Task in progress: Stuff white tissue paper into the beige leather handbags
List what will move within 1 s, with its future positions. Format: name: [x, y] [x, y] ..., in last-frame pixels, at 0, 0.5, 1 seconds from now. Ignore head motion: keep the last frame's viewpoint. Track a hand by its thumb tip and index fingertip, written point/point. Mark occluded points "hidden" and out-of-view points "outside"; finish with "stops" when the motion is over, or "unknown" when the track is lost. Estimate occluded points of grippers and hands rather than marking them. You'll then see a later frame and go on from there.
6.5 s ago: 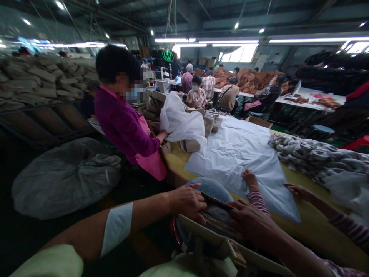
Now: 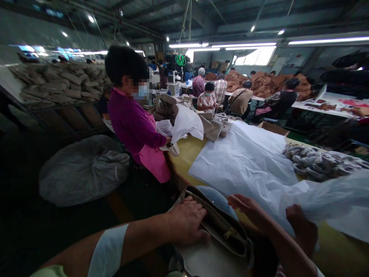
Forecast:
beige leather handbag: [210, 245] [215, 241] [218, 235]
left hand: [211, 239]/[207, 218] [217, 228]/[211, 205] [217, 226]/[209, 205]

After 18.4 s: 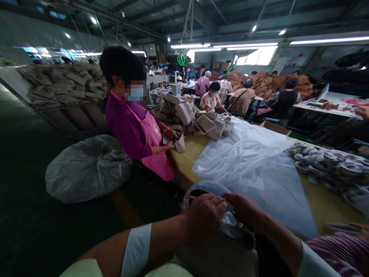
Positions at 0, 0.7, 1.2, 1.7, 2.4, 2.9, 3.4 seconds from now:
beige leather handbag: [218, 248] [222, 248] [226, 252] [221, 250] [218, 250] [222, 248] [222, 233]
left hand: [221, 217]/[226, 206] [231, 232]/[228, 226] [225, 241]/[230, 221] [222, 247]/[217, 222] [216, 240]/[201, 224] [223, 228]/[213, 219] [217, 208]/[218, 207]

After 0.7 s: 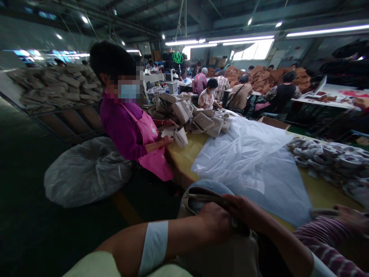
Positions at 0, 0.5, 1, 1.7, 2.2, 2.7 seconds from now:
beige leather handbag: [222, 246] [225, 251] [220, 249] [218, 248] [221, 247] [222, 232]
left hand: [230, 230]/[227, 223] [224, 241]/[228, 219] [221, 246]/[216, 220] [215, 240]/[200, 224] [222, 227]/[212, 218] [216, 207]/[217, 205]

